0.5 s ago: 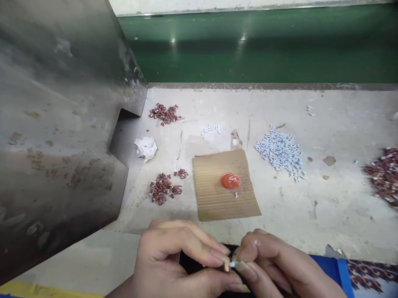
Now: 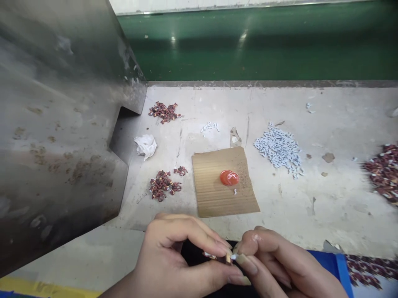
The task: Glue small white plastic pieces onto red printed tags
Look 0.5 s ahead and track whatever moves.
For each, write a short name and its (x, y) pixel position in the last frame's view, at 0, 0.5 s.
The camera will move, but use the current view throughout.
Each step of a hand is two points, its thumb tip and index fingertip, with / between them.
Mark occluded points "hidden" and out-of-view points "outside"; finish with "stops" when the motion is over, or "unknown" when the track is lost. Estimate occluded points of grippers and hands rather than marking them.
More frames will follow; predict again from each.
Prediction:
red printed tag: (224, 259) (234, 277)
left hand: (246, 285)/(235, 266) (244, 297)/(244, 290)

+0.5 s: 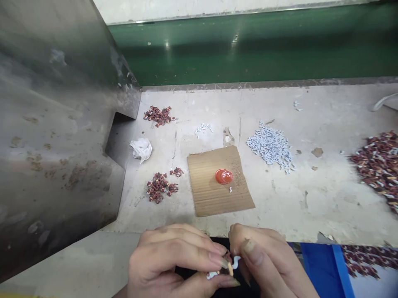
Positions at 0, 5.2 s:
left hand: (237, 288)/(234, 279) (222, 277)/(227, 253)

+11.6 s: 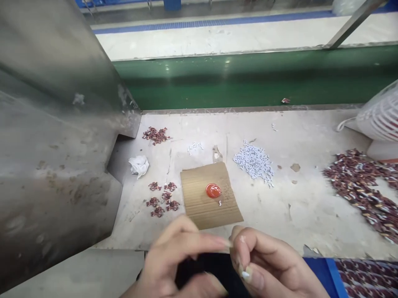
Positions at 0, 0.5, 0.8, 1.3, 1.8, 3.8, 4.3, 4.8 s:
red printed tag: hidden hidden hidden (155, 235) (146, 232) (203, 276) (205, 276) (207, 278)
small white plastic piece: hidden (213, 285) (212, 268) (224, 194) (233, 200) hidden hidden (217, 276)
left hand: (201, 271)/(216, 249) outside/(213, 277) (213, 294)/(203, 292) (161, 237)/(161, 229) (152, 228)/(153, 218) (214, 295)/(188, 289) (223, 295)/(200, 290) (218, 284)/(205, 285)

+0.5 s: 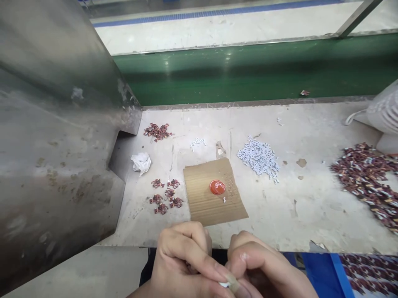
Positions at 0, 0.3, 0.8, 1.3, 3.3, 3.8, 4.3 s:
red printed tag: hidden hidden (160, 232) (151, 229) (211, 274) (214, 274) (216, 276)
small white plastic piece: (225, 285) (221, 266) (229, 191) (238, 196) hidden hidden (227, 274)
left hand: outside/(224, 277) (224, 294)/(212, 290) (166, 234)/(165, 226) (156, 225)/(157, 215) (223, 293)/(198, 288) (233, 293)/(210, 289) (228, 283)/(214, 284)

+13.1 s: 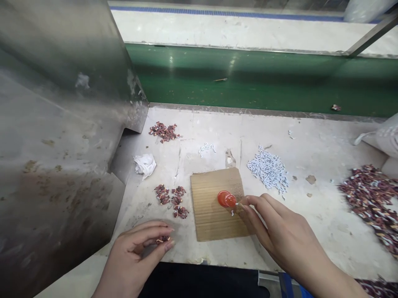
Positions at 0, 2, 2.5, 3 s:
red printed tag: (164, 240) (226, 291) (226, 288) (230, 292)
small white plastic piece: (237, 204) hidden hidden (238, 290)
left hand: (169, 241)/(171, 235) outside/(240, 294) outside/(239, 296) outside

